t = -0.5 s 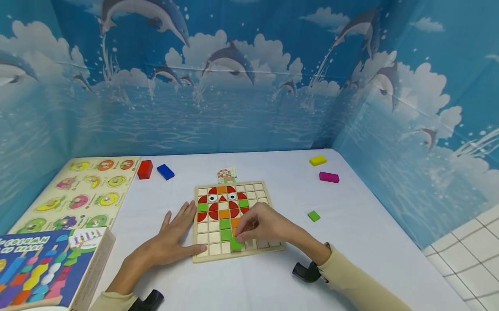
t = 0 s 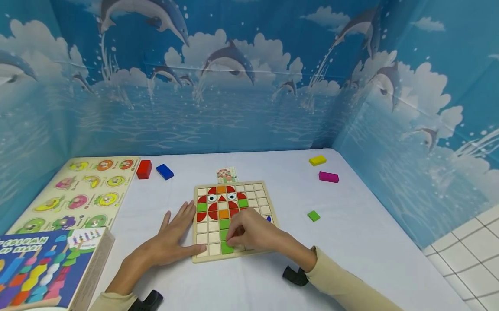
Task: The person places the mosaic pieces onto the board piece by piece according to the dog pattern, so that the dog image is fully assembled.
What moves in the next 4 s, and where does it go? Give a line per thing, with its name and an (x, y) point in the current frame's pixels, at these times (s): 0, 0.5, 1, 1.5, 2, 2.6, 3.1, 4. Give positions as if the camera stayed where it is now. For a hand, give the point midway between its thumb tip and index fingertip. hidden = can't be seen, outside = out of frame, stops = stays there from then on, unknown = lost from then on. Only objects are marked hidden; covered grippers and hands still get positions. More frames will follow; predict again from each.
green square mosaic tile: (313, 216) (313, 216) (313, 216) (313, 216) (313, 216) (314, 216) (294, 221) (264, 242)
right hand: (234, 246) (234, 246) (261, 224) (303, 211) (320, 214) (321, 215) (300, 218) (268, 240)

